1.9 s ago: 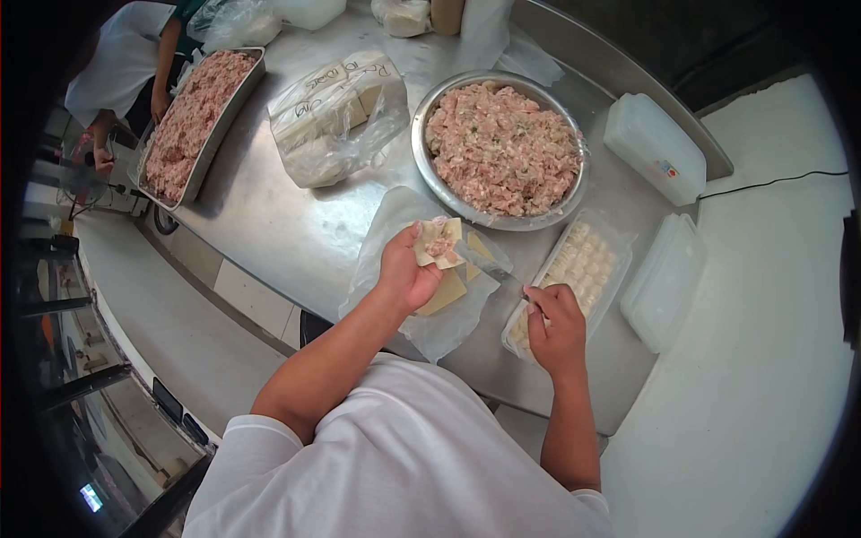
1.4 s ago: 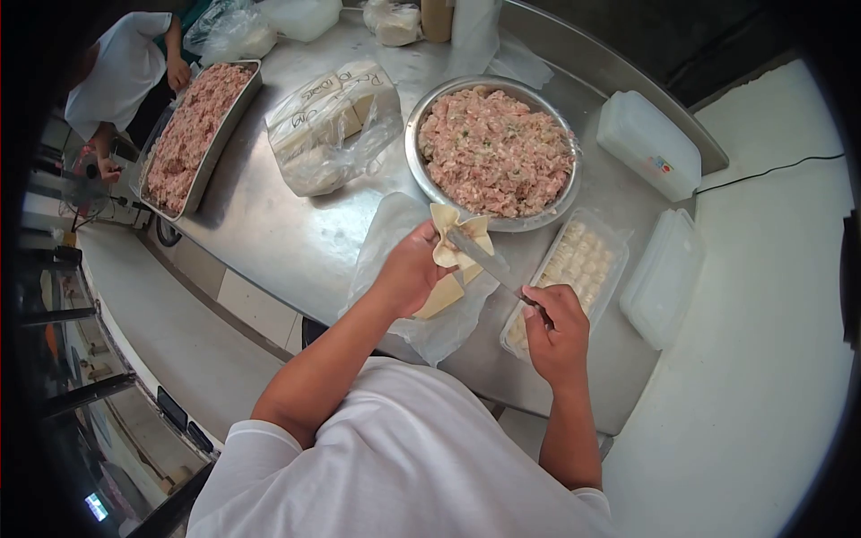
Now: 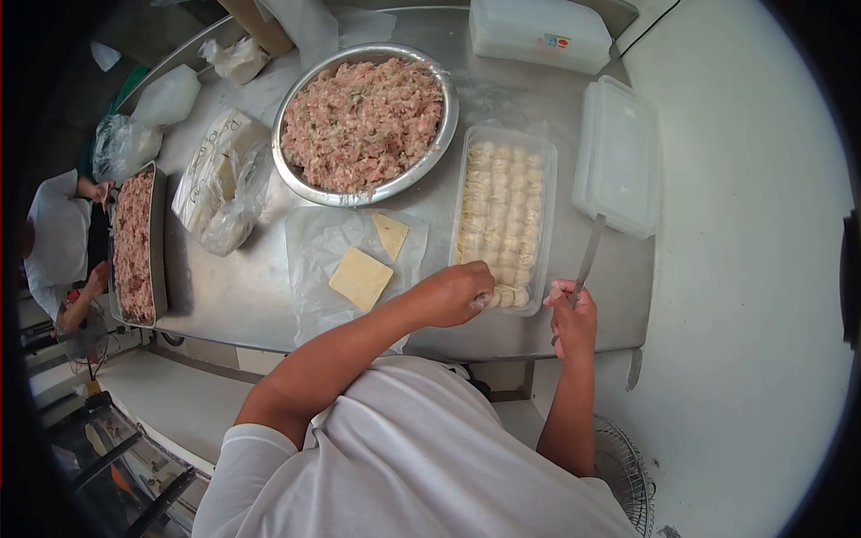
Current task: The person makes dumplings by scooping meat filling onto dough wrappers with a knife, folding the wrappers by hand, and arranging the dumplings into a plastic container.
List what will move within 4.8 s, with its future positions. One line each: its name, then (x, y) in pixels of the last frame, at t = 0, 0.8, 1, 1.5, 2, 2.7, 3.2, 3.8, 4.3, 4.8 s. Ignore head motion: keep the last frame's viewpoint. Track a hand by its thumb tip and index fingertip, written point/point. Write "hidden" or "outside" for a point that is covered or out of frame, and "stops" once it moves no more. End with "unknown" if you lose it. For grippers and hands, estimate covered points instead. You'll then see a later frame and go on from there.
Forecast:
metal table knife: (587, 265) (411, 168) (398, 173) (387, 208) (384, 183) (359, 238) (457, 246) (550, 266) (588, 272) (579, 252)
yellow dumpling wrapper: (361, 278) (363, 269) (358, 266) (342, 238) (327, 238) (300, 231) (360, 249) (492, 297) (482, 294) hidden
left hand: (483, 297)/(487, 291) (374, 288)/(370, 274) (371, 284)/(367, 277) (317, 221)/(335, 211) (299, 231)/(316, 217) (278, 227)/(297, 202) (388, 245)/(378, 241) (490, 312)/(500, 295) (465, 300)/(480, 287) (459, 286)/(463, 284)
right hand: (552, 288)/(553, 281) (462, 180)/(449, 171) (447, 173)/(439, 173) (430, 202)/(410, 196) (432, 181)/(410, 173) (408, 246)/(389, 232) (490, 260)/(483, 242) (501, 291)/(499, 284) (553, 292)/(554, 284) (550, 279)/(553, 271)

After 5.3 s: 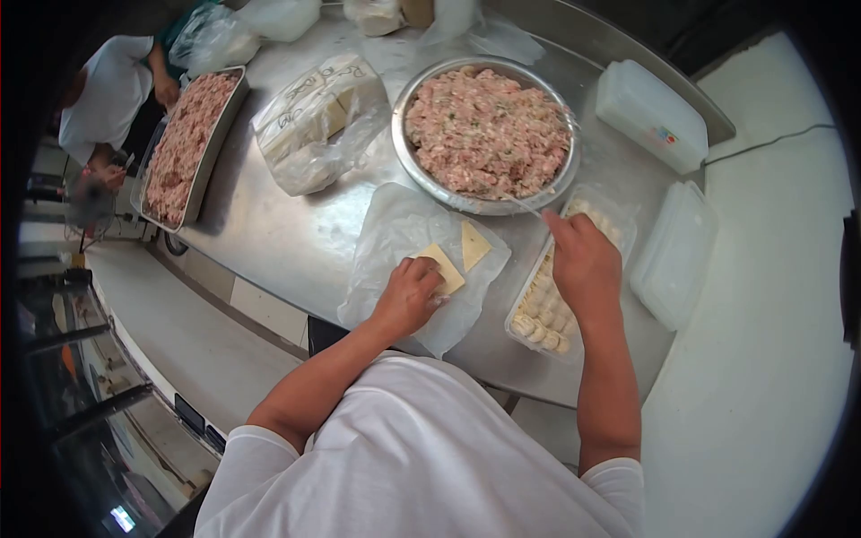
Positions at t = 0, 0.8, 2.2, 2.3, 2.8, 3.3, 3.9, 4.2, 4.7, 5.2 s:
metal table knife: (531, 210) (505, 202) (472, 229) (497, 206) (473, 241) (492, 214) (486, 268) (533, 303) (618, 339) (613, 364)
yellow dumpling wrapper: (440, 269) (440, 270) (405, 223) (400, 219) (429, 230) (431, 223) (445, 238) (483, 272) (580, 337) (573, 331)
left hand: (441, 296)/(441, 278) (434, 273)/(439, 265) (377, 202)/(401, 196) (373, 201)/(395, 195) (399, 208)/(423, 204) (402, 202)/(422, 196) (464, 258)/(459, 228) (494, 279)/(494, 259) (595, 341)/(600, 320) (570, 331)/(576, 324)
right hand: (562, 235)/(549, 213) (537, 208)/(528, 198) (520, 250)/(502, 235) (537, 224)/(522, 209) (523, 256)/(507, 243) (535, 233)/(521, 222) (528, 299)/(521, 285) (572, 328)/(566, 316) (577, 343)/(571, 329) (576, 364)/(583, 356)

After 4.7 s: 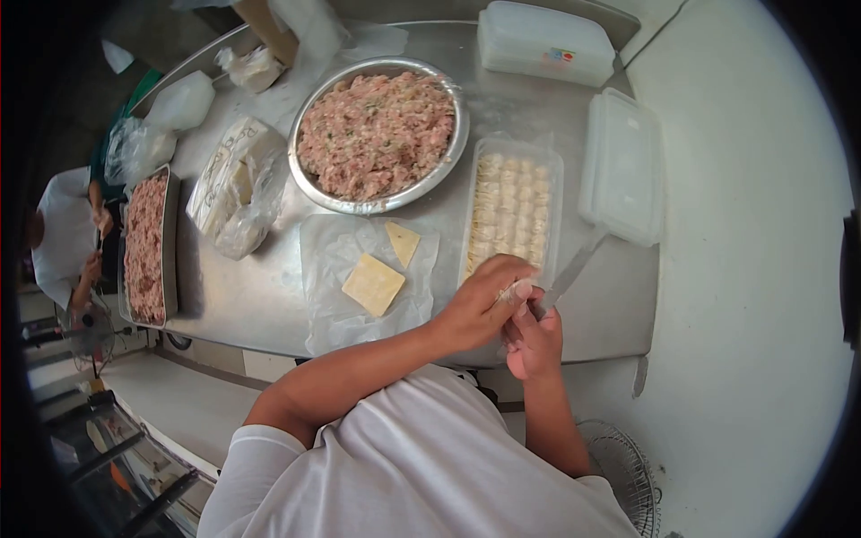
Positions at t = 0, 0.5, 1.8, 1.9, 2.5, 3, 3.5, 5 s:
metal table knife: (566, 277) (589, 304) (349, 177) (362, 177) (373, 222) (377, 253) (393, 275) (583, 269)
yellow dumpling wrapper: (373, 284) (373, 284) (370, 273) (371, 273) (334, 240) (332, 242) (354, 263) (516, 287)
left hand: (529, 289)/(534, 265) (525, 287)/(529, 278) (382, 289)/(381, 283) (381, 288)/(379, 280) (305, 229)/(326, 214) (310, 233)/(330, 219) (375, 273)/(364, 244) (501, 286)/(516, 275)
right hand: (519, 298)/(512, 285) (548, 318)/(555, 308) (390, 168)/(378, 166) (399, 170)/(387, 168) (424, 229)/(403, 218) (418, 257)/(400, 249) (447, 281)/(431, 272) (556, 298)/(557, 287)

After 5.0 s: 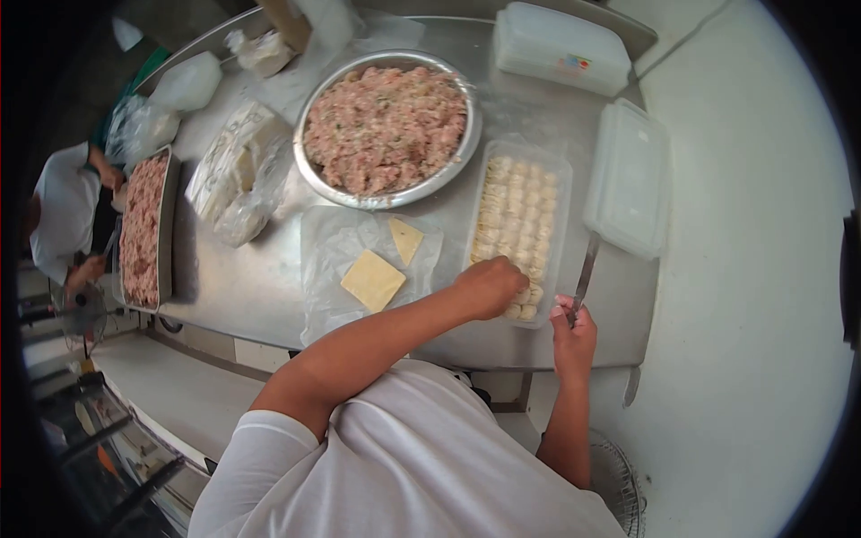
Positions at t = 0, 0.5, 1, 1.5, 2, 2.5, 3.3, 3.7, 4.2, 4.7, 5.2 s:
metal table knife: (585, 278) (476, 158) (391, 167) (381, 159) (413, 184) (419, 175) (380, 248) (341, 248) (336, 219) (357, 190) (362, 226)
yellow dumpling wrapper: (373, 280) (379, 272) (370, 269) (370, 267) (370, 269) (365, 280) (356, 281) (294, 250) (279, 218) (289, 212) (317, 215)
left hand: (502, 290)/(517, 280) (386, 289)/(382, 273) (386, 292)/(384, 281) (382, 287)/(383, 278) (384, 287)/(383, 278) (344, 264)/(343, 263) (342, 271)/(347, 267) (271, 240)/(296, 222) (260, 213)/(275, 193) (259, 207)/(281, 187) (324, 213)/(325, 191)
right hand: (556, 305)/(557, 294) (517, 168)/(508, 164) (449, 163)/(438, 161) (433, 163)/(414, 154) (445, 181)/(434, 172) (438, 187)/(435, 173) (386, 281)/(388, 269) (382, 252)/(366, 239) (387, 229)/(372, 217) (410, 200)/(392, 187) (423, 234)/(407, 221)

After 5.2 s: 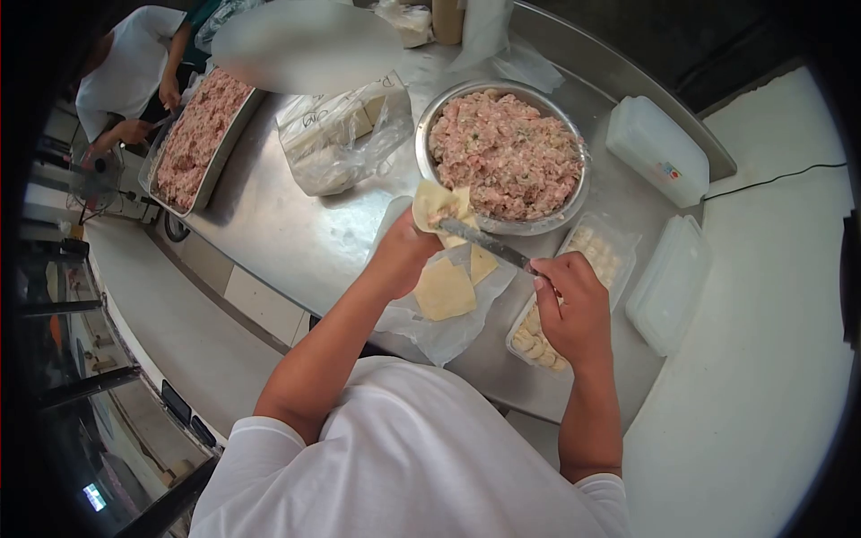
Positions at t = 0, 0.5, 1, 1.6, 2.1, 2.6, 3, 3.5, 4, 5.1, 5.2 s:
metal table knife: (492, 246) (581, 293) (606, 349) (608, 362) (565, 263) (471, 179) (491, 214) (499, 204) (488, 253) (519, 223) (508, 224)
yellow dumpling wrapper: (443, 213) (489, 252) (563, 354) (555, 340) hidden hidden hidden hidden hidden hidden hidden
yellow dumpling wrapper: (444, 289) (444, 289) (444, 289) (444, 289) (431, 276) (435, 277) (428, 225) (439, 232) (465, 241) (424, 212) (428, 214)
left hand: (450, 214)/(453, 193) (503, 261)/(494, 251) (562, 353)/(576, 338) (545, 335)/(558, 331) (485, 310)/(495, 294) (436, 265)/(439, 260) (413, 202)/(427, 200) (422, 212)/(436, 212) (444, 219)/(462, 218) (393, 189)/(418, 181) (397, 190)/(422, 181)
right hand: (543, 277)/(537, 261) (594, 321)/(596, 313) (567, 354)/(565, 346) (572, 369)/(576, 362) (587, 304)/(585, 287) (512, 193)/(509, 195) (539, 227)/(522, 216) (548, 225)/(533, 208) (533, 282)/(520, 265) (554, 243)/(542, 229) (549, 247)/(537, 230)

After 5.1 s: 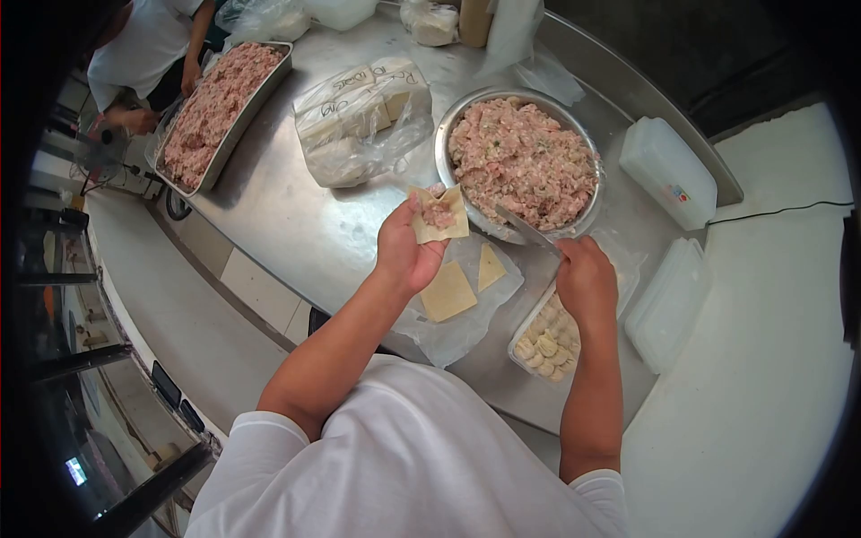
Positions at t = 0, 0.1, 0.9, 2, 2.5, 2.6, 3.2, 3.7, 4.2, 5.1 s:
metal table knife: (533, 234) (523, 235) (494, 245) (598, 347) (612, 373) (611, 370) (600, 327) (508, 174) (512, 212) (531, 231)
yellow dumpling wrapper: (439, 214) (442, 216) (447, 223) (549, 347) (546, 346) (548, 347) hidden hidden hidden hidden
left hand: (412, 189)/(437, 183) (416, 190)/(441, 183) (430, 193)/(461, 188) (560, 352)/(570, 334) (540, 345)/(552, 342) (536, 342)/(548, 341) (535, 341)/(548, 337) (461, 307)/(464, 299) stops
right hand: (566, 257)/(555, 241) (562, 261)/(552, 243) (538, 281)/(529, 260) (561, 350)/(554, 336) (578, 377)/(581, 368) (576, 375)/(579, 368) (583, 363)/(586, 353) (553, 207)/(546, 192) (551, 230)/(544, 226) (561, 242)/(552, 230)

